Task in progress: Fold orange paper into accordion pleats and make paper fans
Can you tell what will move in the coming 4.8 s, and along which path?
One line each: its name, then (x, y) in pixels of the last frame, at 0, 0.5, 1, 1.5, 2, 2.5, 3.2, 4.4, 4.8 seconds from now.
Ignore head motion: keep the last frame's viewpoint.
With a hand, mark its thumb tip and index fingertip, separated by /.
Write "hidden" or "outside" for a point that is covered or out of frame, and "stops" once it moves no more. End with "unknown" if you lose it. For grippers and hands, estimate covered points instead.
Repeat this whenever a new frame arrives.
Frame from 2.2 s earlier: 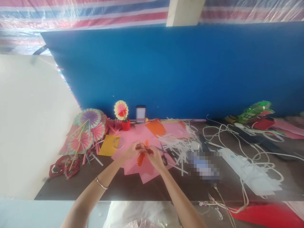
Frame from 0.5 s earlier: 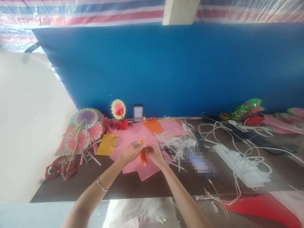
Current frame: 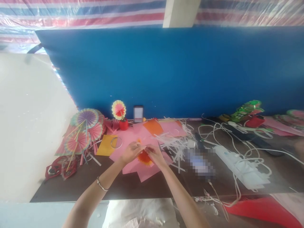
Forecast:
orange pleated paper fan: (144, 156) (147, 159) (145, 157) (143, 150) (144, 149) (145, 153) (145, 154) (142, 155) (142, 157)
left hand: (142, 150)/(146, 149) (144, 149)/(145, 148) (145, 147)/(146, 145) (141, 143)/(141, 142) (142, 142)/(139, 140) (145, 144)/(145, 141) (143, 147)/(145, 143) (144, 146)/(144, 145) (146, 145)/(147, 147)
right hand: (145, 148)/(143, 149) (146, 150)/(145, 151) (150, 148)/(148, 150) (151, 149)/(149, 152) (152, 147)/(153, 152) (152, 146)/(153, 150) (152, 148)/(153, 152) (149, 150)/(146, 150) (145, 153)/(142, 148)

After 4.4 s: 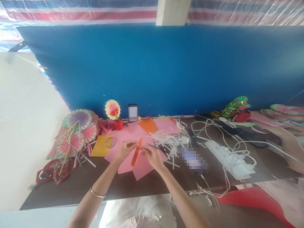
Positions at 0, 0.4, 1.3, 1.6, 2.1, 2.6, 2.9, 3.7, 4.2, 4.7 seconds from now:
orange pleated paper fan: (136, 153) (136, 155) (141, 156) (144, 157) (145, 155) (145, 157) (144, 159) (147, 149) (145, 151) (145, 151)
left hand: (138, 145)/(138, 144) (140, 143)/(141, 145) (131, 147)/(135, 143) (139, 151)/(141, 147) (143, 150)/(143, 153) (147, 147)/(149, 149) (148, 148)/(149, 151) (148, 144)/(148, 145) (144, 144)/(145, 143) (143, 143)/(144, 140)
right hand: (144, 149)/(140, 148) (140, 151)/(136, 146) (144, 146)/(141, 142) (147, 143)/(144, 140) (150, 141)/(146, 139) (148, 139)/(143, 133) (146, 136)/(142, 131) (147, 153)/(142, 148) (146, 154)/(142, 149) (144, 154)/(143, 149)

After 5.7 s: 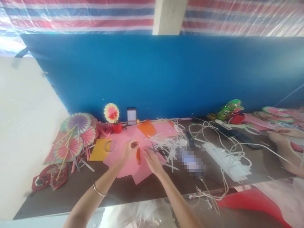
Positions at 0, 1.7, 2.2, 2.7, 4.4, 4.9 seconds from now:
orange pleated paper fan: (138, 155) (136, 143) (136, 151) hidden (119, 144) (119, 144)
black-handled scissors: (153, 151) (145, 151) (143, 151) (146, 149) (159, 153) (159, 153)
thin roll of tape: (110, 146) (110, 146) (110, 146) (110, 146) (115, 141) (112, 144)
right hand: (146, 153)/(145, 148) (146, 154)/(149, 154) (144, 152)/(147, 153) (147, 151)/(150, 154) (134, 147)/(132, 147) (134, 149)/(131, 149)

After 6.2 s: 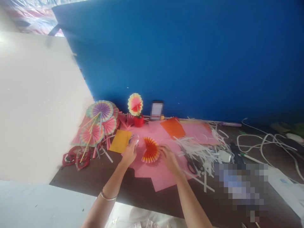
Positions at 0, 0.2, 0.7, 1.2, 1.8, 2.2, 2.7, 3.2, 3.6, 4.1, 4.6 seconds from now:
thin roll of tape: (134, 140) (136, 141) (146, 148) (148, 150) (149, 151) (150, 152) (149, 151) (150, 151) (150, 151) (140, 149) (133, 144)
left hand: (135, 146)/(138, 138) (140, 147)/(141, 144) (147, 154)/(150, 154) (149, 158)/(152, 158) (150, 159)/(153, 159) (150, 160)/(155, 160) (150, 160)/(154, 159) (150, 159)/(154, 159) (151, 160)/(155, 160) (144, 154)/(145, 152) (135, 147)/(140, 145)
right hand: (161, 151)/(156, 150) (163, 150)/(157, 148) (154, 151)/(152, 144) (156, 151)/(155, 151) (158, 151)/(156, 152) (159, 150)/(157, 153) (159, 151)/(157, 150) (159, 150)/(158, 151) (159, 150)/(157, 153) (156, 151)/(156, 149) (152, 151)/(150, 152)

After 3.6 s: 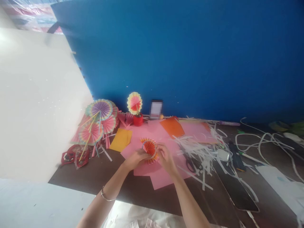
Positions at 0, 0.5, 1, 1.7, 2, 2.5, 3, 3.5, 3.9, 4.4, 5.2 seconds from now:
thin roll of tape: (149, 149) (140, 148) (132, 142) (131, 139) (132, 137) (132, 137) (131, 136) (133, 139) (141, 143) (146, 148) (153, 158)
left hand: (150, 159)/(154, 158) (143, 152)/(145, 150) (134, 146)/(139, 144) (133, 144)/(137, 142) (135, 143)/(137, 142) (135, 141)/(136, 143) (133, 142)/(137, 139) (136, 145)/(138, 144) (143, 152)/(146, 150) (146, 157)/(150, 155) (145, 155)/(145, 160)
right hand: (158, 149)/(156, 151) (155, 149)/(155, 148) (152, 150)/(149, 151) (148, 151)/(147, 152) (147, 151)/(147, 153) (148, 150)/(146, 152) (149, 150)/(148, 151) (157, 148)/(158, 147) (151, 155)/(148, 151) (150, 155)/(152, 148) (161, 156)/(156, 156)

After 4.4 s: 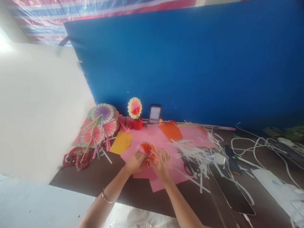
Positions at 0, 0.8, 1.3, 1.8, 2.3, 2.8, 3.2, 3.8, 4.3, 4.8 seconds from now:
thin roll of tape: (145, 151) (153, 161) (135, 142) (118, 139) (147, 153) (148, 154) (139, 152) (136, 149) (136, 150) (118, 143)
left hand: (145, 160)/(149, 157) (145, 157)/(144, 162) (134, 145)/(136, 146) (120, 142)/(123, 141) (145, 162)/(150, 161) (144, 162)/(150, 163) (141, 158)/(143, 156) (140, 156)/(144, 155) (142, 158)/(143, 159) (123, 147)/(126, 142)
right hand: (149, 157)/(151, 151) (159, 158)/(155, 158) (157, 151)/(156, 147) (158, 151)/(158, 146) (154, 154)/(152, 146) (156, 153)/(156, 154) (161, 152)/(160, 152) unknown

